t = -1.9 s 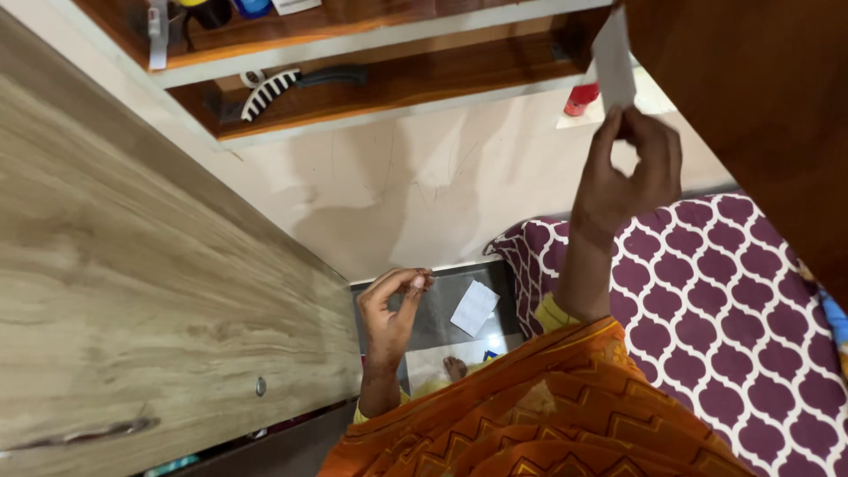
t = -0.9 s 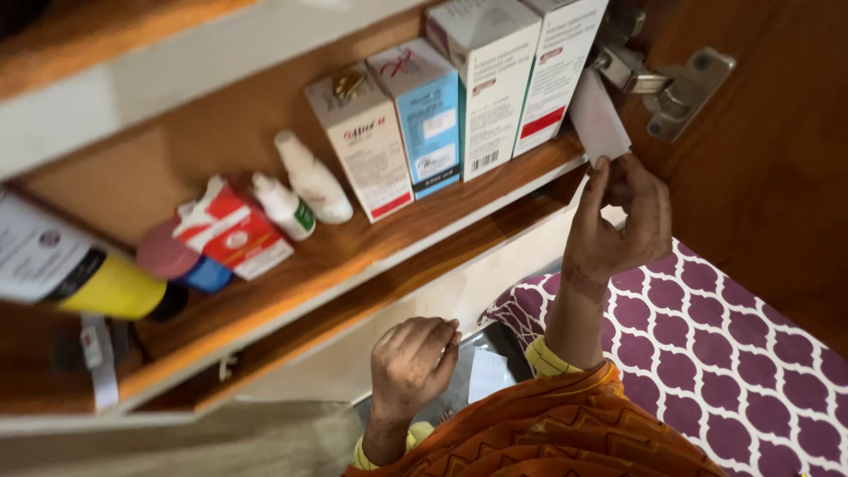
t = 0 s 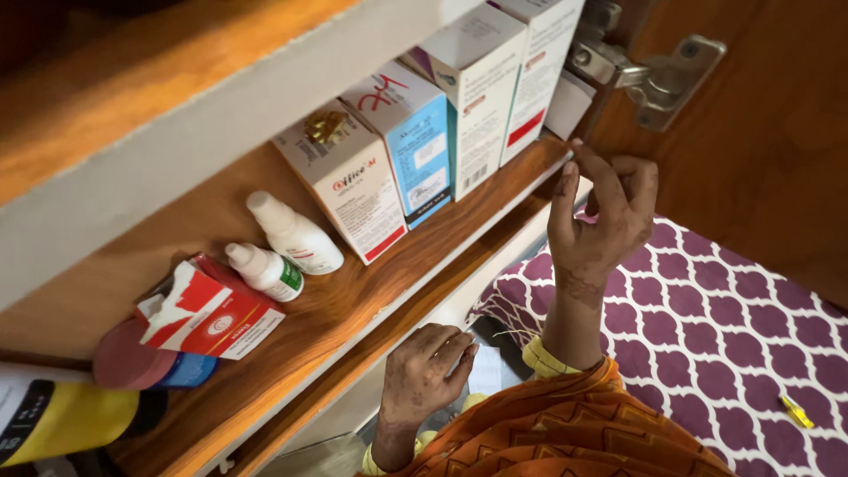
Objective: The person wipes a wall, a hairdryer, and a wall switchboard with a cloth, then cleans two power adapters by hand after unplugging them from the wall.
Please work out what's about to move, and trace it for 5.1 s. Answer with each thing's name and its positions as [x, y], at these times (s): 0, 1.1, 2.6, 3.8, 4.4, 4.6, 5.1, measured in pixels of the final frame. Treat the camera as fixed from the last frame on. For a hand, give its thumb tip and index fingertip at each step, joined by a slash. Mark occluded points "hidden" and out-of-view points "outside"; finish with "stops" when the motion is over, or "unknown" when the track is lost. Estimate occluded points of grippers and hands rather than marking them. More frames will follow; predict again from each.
small yellow bottle: [796, 412] [796, 412] [796, 412] [796, 412] [790, 408] [784, 424] [838, 455]
left hand: [473, 348]/[467, 338] [747, 470]/[738, 465] outside [845, 455]/outside [817, 452]/[810, 435] [819, 457]/[806, 439] outside
right hand: [572, 162]/[578, 144] outside outside outside [790, 420]/[803, 413] [788, 430]/[790, 423] [825, 457]/[824, 448]

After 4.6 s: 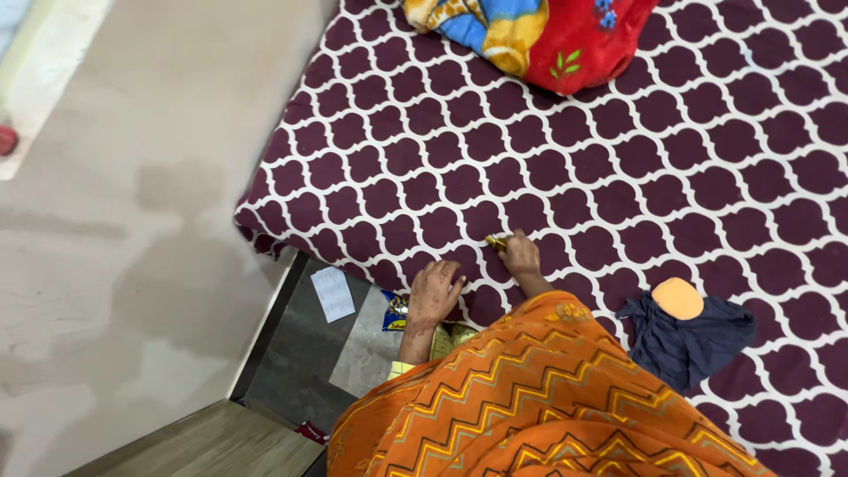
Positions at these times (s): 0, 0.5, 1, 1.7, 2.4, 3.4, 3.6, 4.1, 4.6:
small yellow bottle: [497, 242] [444, 277] [284, 384] outside outside outside outside outside outside
left hand: [463, 277]/[458, 263] [452, 288]/[432, 285] [293, 397]/[262, 390] outside outside outside outside outside outside
right hand: [497, 248]/[502, 239] [452, 279]/[453, 270] [300, 387]/[290, 372] outside outside outside outside outside outside

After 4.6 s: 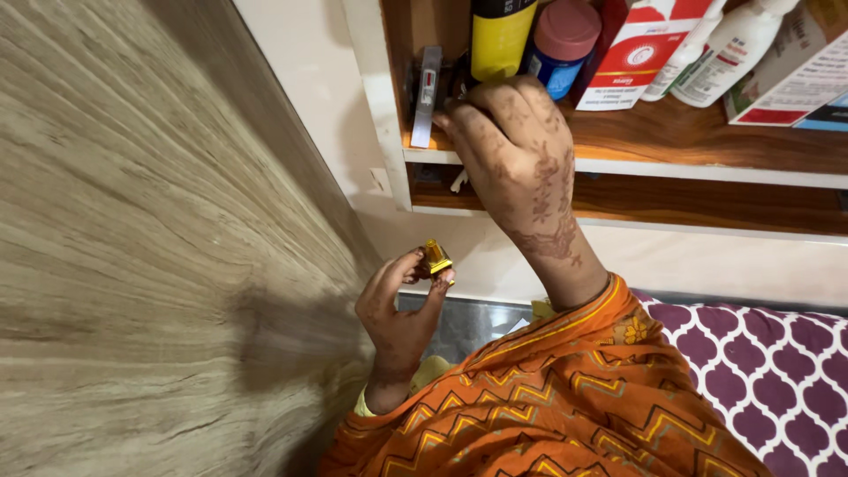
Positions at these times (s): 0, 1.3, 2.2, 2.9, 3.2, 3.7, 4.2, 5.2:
small yellow bottle: [435, 258] [670, 183] hidden hidden hidden hidden hidden hidden
left hand: [448, 273]/[419, 250] [494, 269]/[493, 248] [517, 234]/[521, 227] [545, 236]/[547, 232] [544, 262]/[552, 256] [592, 315]/[597, 304] [705, 445]/[744, 435] outside
right hand: [448, 121]/[455, 107] [646, 215]/[715, 167] unknown

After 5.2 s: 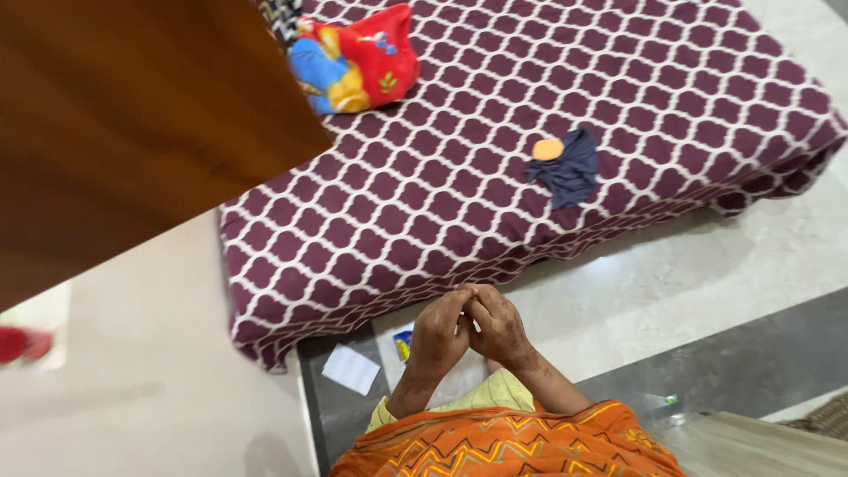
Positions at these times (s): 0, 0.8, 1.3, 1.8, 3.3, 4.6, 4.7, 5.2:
orange powder puff: [547, 150] [547, 150] [547, 150] [545, 147] [309, 318] outside outside outside
left hand: [464, 312]/[469, 290] [519, 205]/[518, 173] [473, 167]/[463, 135] [455, 195]/[431, 176] [390, 436]/[358, 445] outside outside outside
right hand: [465, 311]/[460, 295] [549, 199]/[546, 183] [542, 157]/[552, 151] [539, 134]/[538, 139] [327, 311]/[322, 306] outside outside outside

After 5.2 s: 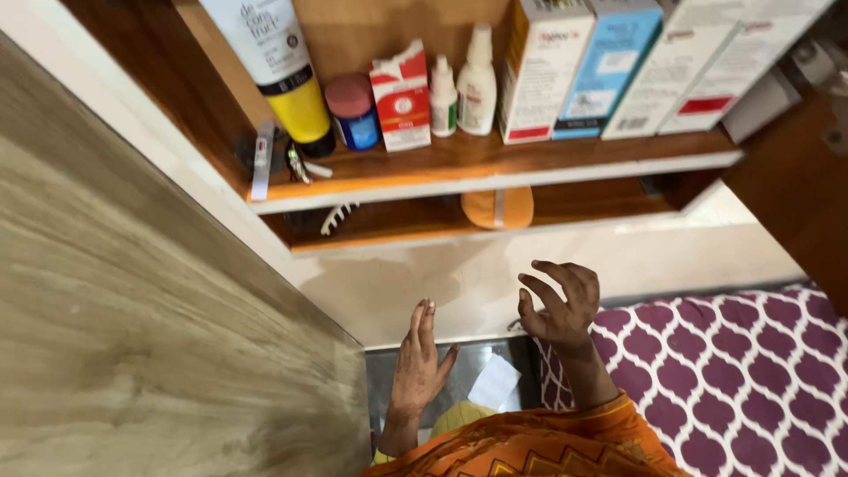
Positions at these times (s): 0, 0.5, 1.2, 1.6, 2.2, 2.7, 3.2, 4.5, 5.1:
navy blue cloth: outside outside outside outside outside outside outside [546, 234] [338, 272]
left hand: [458, 346]/[429, 304] [480, 473]/[455, 441] outside outside outside outside outside [486, 365]/[490, 347] [407, 374]/[399, 353]
right hand: [520, 285]/[524, 275] [557, 461]/[561, 458] outside outside outside outside outside [618, 228]/[577, 189] [385, 225]/[342, 229]

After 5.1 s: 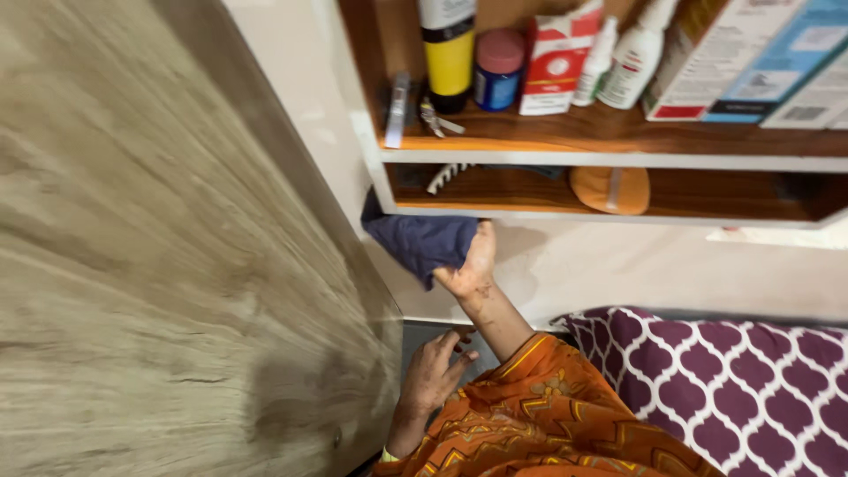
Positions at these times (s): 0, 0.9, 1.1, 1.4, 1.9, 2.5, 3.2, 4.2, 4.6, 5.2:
navy blue cloth: [421, 241] [507, 324] [722, 219] [707, 198] [722, 205] [659, 342] [749, 255] [734, 227] [745, 235] [715, 328]
red bottle: [730, 231] [730, 231] [730, 231] [730, 231] [730, 231] [730, 231] [730, 231] [748, 212] [771, 238] [724, 377]
left hand: [480, 350]/[469, 329] [520, 339]/[499, 281] [551, 349]/[540, 289] [574, 364]/[580, 315] [587, 365]/[597, 327] [599, 375]/[608, 360] [599, 365]/[606, 359] [580, 358]/[580, 351] [577, 357]/[577, 346] [659, 409]/[665, 315]
right hand: [479, 202]/[437, 199] [519, 330]/[515, 295] [700, 274]/[733, 239] [699, 210]/[722, 181] [729, 208]/[769, 177] [689, 315]/[675, 306] [759, 227]/[844, 210] [741, 203]/[809, 186] [749, 230]/[788, 224] [697, 381]/[758, 351]

